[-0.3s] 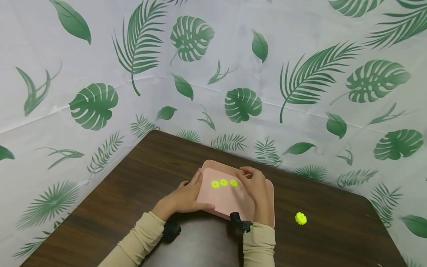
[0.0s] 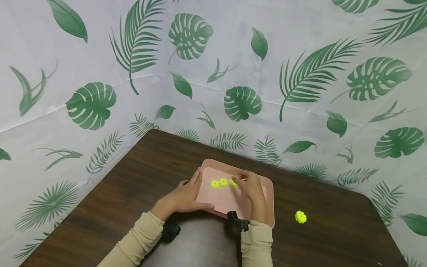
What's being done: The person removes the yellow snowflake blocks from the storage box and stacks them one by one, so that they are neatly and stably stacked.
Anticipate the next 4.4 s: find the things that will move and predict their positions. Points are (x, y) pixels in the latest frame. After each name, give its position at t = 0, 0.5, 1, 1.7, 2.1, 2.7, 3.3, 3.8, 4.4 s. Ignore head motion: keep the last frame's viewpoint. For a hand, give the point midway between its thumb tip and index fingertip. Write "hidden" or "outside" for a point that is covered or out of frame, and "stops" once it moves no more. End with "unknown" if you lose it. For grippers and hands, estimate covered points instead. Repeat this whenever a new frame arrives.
yellow snowflake block: (234, 182) (232, 182) (231, 181) (231, 179) (248, 176) (279, 179) (304, 195) (308, 209) (304, 211)
right hand: (237, 176) (234, 183) (233, 182) (233, 182) (249, 177) (281, 181) (305, 196) (310, 211) (307, 213)

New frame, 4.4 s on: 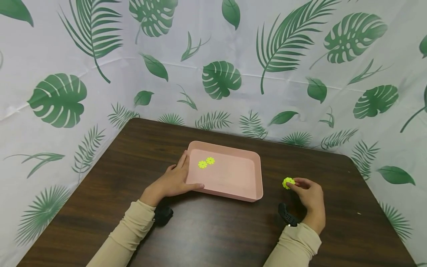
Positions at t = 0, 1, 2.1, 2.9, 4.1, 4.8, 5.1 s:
right hand: (292, 183) (291, 183) (292, 163) (241, 142) (205, 165) stops

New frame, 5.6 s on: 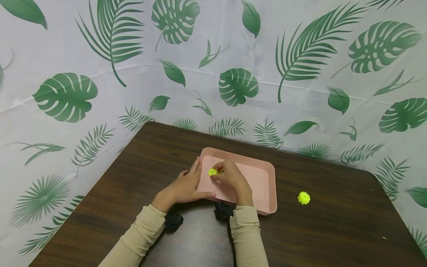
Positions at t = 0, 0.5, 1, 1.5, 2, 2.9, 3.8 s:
yellow snowflake block: (214, 171) (222, 168) (235, 163) (265, 162) (291, 169) (309, 193) (306, 192)
right hand: (214, 174) (223, 170) (237, 166) (265, 164) (292, 170) (312, 195) (308, 193)

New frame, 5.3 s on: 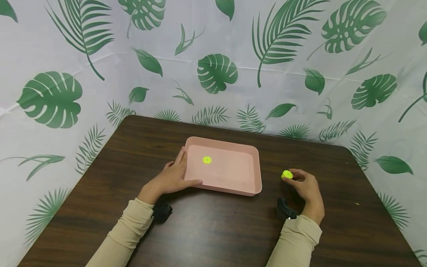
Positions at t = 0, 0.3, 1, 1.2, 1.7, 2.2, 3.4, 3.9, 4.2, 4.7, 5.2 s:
right hand: (288, 174) (288, 175) (289, 175) (288, 175) (292, 173) (284, 153) (208, 153) (207, 161) (207, 161) (208, 163) (209, 164)

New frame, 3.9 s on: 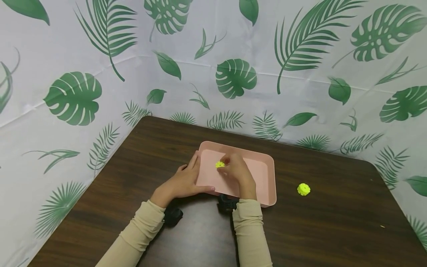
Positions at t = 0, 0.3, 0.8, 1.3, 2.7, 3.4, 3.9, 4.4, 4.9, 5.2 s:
yellow snowflake block: (220, 165) (219, 165) (220, 167) (221, 168) (245, 157) (284, 164) (310, 178) (310, 186) (308, 186) (307, 186)
right hand: (220, 166) (221, 166) (221, 168) (222, 170) (246, 159) (285, 164) (310, 177) (312, 187) stops

